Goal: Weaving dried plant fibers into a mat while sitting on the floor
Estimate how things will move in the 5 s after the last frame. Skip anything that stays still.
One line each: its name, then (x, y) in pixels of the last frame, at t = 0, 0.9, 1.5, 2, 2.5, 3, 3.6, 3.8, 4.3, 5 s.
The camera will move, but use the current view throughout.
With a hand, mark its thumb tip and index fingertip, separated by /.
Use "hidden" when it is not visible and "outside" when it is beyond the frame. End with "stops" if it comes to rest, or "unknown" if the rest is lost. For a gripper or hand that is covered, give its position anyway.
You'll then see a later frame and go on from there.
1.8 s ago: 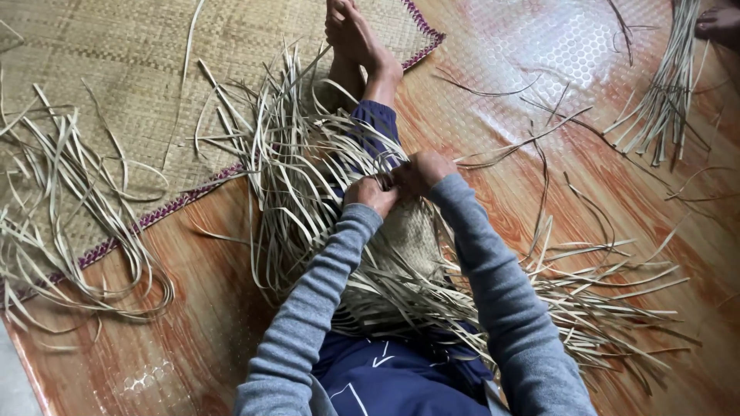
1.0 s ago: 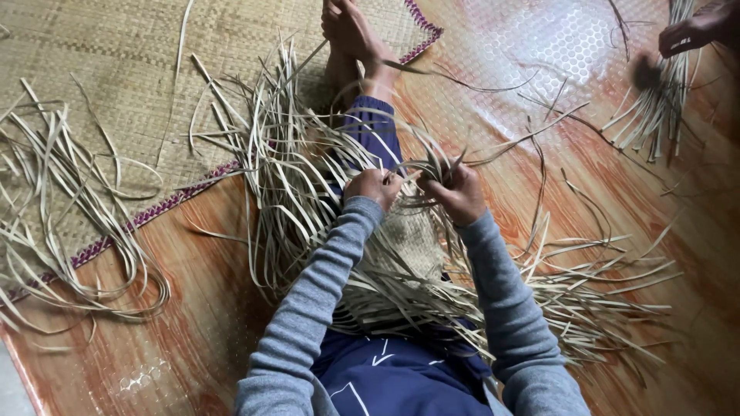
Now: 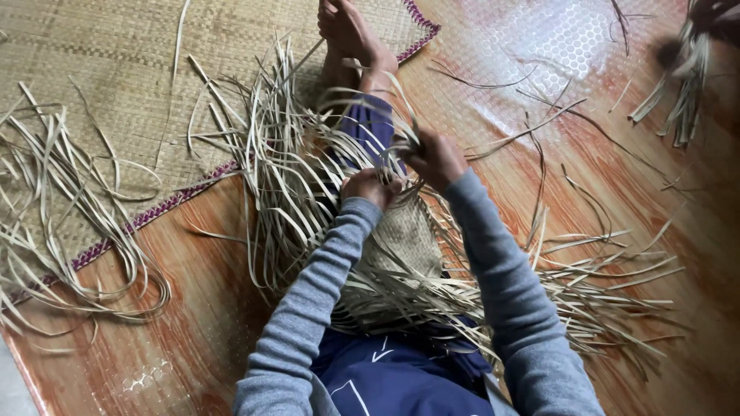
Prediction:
partly woven fiber mat with loose strands: (402, 240) (402, 244) (402, 244) (400, 241) (402, 243) (401, 242) (390, 249) (380, 250) (367, 249) (376, 248)
left hand: (395, 185)/(388, 189) (402, 182)/(395, 185) (405, 180)/(392, 185) (397, 179)/(390, 183) (400, 176)/(389, 184) (404, 186)/(393, 186) (390, 177)/(387, 178) (393, 176)/(387, 181) (368, 147)/(371, 157) (191, 79)/(208, 92)
right hand: (392, 162)/(404, 157) (412, 191)/(421, 183) (416, 196)/(423, 193) (405, 183)/(416, 177) (408, 197)/(421, 195) (440, 176)/(431, 177) (386, 236)/(401, 204) (381, 241)/(387, 220) (389, 244)/(388, 213) (513, 327)/(507, 323)

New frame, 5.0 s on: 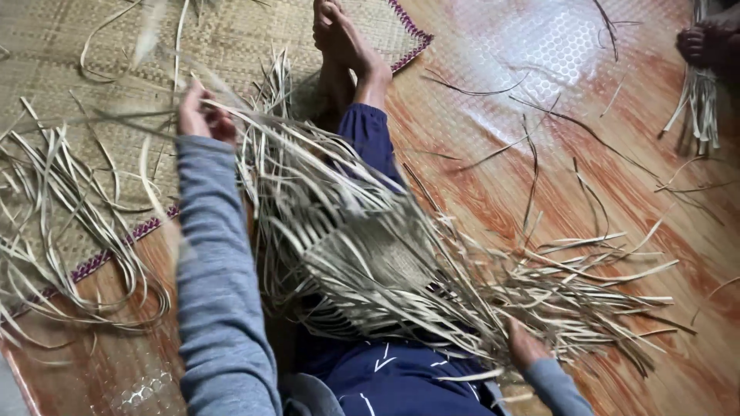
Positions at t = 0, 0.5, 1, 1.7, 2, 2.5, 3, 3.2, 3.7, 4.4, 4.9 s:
partly woven fiber mat with loose strands: (372, 248) (374, 248) (378, 239) (365, 245) (354, 253) (353, 248) (363, 252) (362, 249) (352, 256) (364, 255) (365, 255)
left hand: (189, 84)/(206, 96) (92, 77)/(108, 90) (375, 156)/(382, 146) (398, 181)/(377, 183) (296, 126)/(259, 124) (313, 176)/(307, 161) (386, 230)/(377, 197) (405, 275)/(395, 244) (285, 271)/(286, 263) (316, 225)/(317, 251) (321, 229)/(319, 252)
right hand: (510, 327)/(505, 324) (542, 393)/(548, 347) (414, 225)/(434, 174) (388, 265)/(383, 238) (390, 274)/(390, 238) (389, 273)/(402, 231) (392, 252)/(401, 217) (398, 234)/(405, 188) (385, 291)/(388, 230) (351, 251)/(340, 219) (366, 272)/(361, 269)

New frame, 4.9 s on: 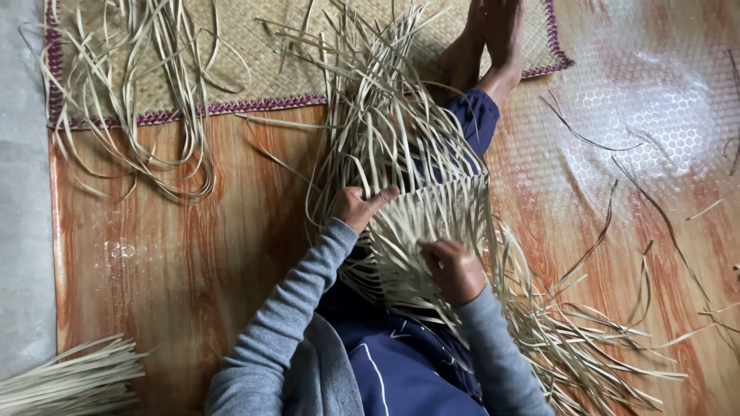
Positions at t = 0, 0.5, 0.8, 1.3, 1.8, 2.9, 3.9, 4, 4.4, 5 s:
left hand: (392, 190)/(376, 210) (390, 199)/(380, 199) (391, 198)/(379, 200) (395, 201)/(385, 200) (414, 194)/(382, 198) (358, 153)/(368, 168) (383, 194)/(372, 210) (383, 194)/(372, 208) (398, 193)/(360, 153) (398, 194)/(412, 190)
right hand: (425, 249)/(422, 245) (424, 212)/(440, 210) (419, 232)/(435, 232) (400, 244)/(424, 200) (392, 247)/(408, 221) (406, 261)/(434, 239) (406, 266)/(418, 239) stops

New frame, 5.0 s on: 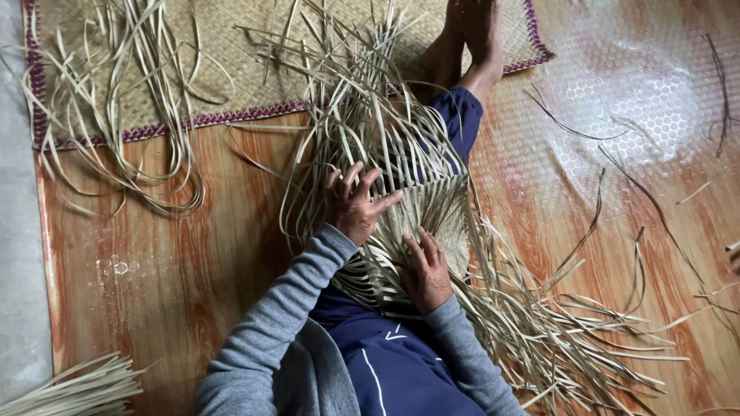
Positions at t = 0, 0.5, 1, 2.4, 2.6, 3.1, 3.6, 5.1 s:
left hand: (384, 199)/(398, 193) (407, 203)/(413, 190) (421, 204)/(425, 184) (440, 213)/(446, 186) (442, 213)/(449, 187) (450, 230)/(464, 202) (365, 219)/(373, 210) (333, 201)/(334, 202)
right hand: (394, 267)/(405, 238) (393, 266)/(405, 237) (393, 267)/(404, 237) (391, 269)/(404, 239) (391, 269)/(404, 240) (403, 272)/(405, 246) (425, 285)/(452, 218) (430, 243)/(436, 235)

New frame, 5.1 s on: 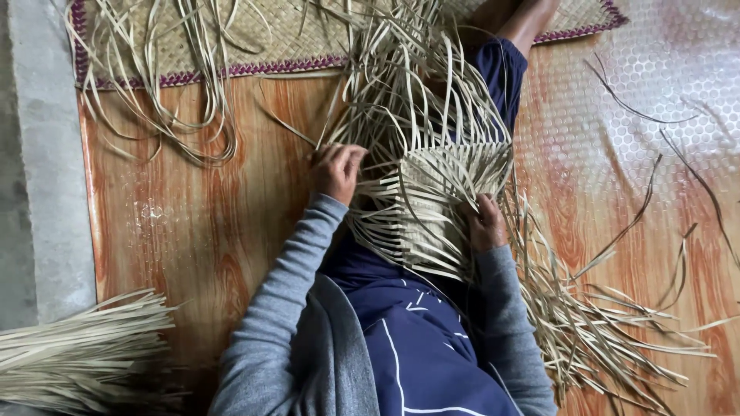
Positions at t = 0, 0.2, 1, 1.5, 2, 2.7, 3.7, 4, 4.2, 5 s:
left hand: (363, 153)/(363, 155) (389, 169)/(387, 165) (395, 159)/(391, 154) (400, 259)/(396, 257) (396, 256)/(389, 255) (409, 251)/(401, 261) (404, 244)/(396, 236) (406, 246)/(396, 235) (400, 248)/(391, 240) (389, 263)/(383, 274)
right hand: (460, 206)/(467, 198) (458, 213)/(466, 206) (464, 203)/(463, 214) (466, 194)/(466, 206) (467, 221)/(480, 198) (424, 268)/(428, 261) (428, 265)/(425, 251) (431, 256)/(423, 234) (431, 259)/(428, 241) (426, 250)/(426, 232)

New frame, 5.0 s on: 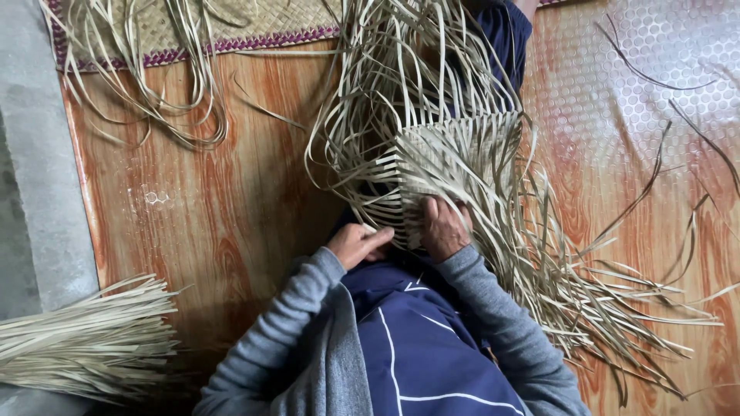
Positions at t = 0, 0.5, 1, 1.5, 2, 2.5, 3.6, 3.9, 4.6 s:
left hand: (388, 235)/(382, 246) (387, 206)/(401, 186) (384, 204)/(400, 184) (385, 189)/(400, 164) (383, 177)/(396, 156) (380, 160)/(397, 141) (379, 170)/(401, 147) (379, 172)/(404, 150) (399, 171)/(401, 140)
right hand: (427, 220)/(426, 201) (420, 221)/(411, 195) (416, 215)/(410, 179) (412, 210)/(410, 179) (407, 214)/(409, 182) (411, 215)/(405, 184) (457, 229)/(519, 159) (414, 221)/(470, 167) (413, 216)/(464, 166)

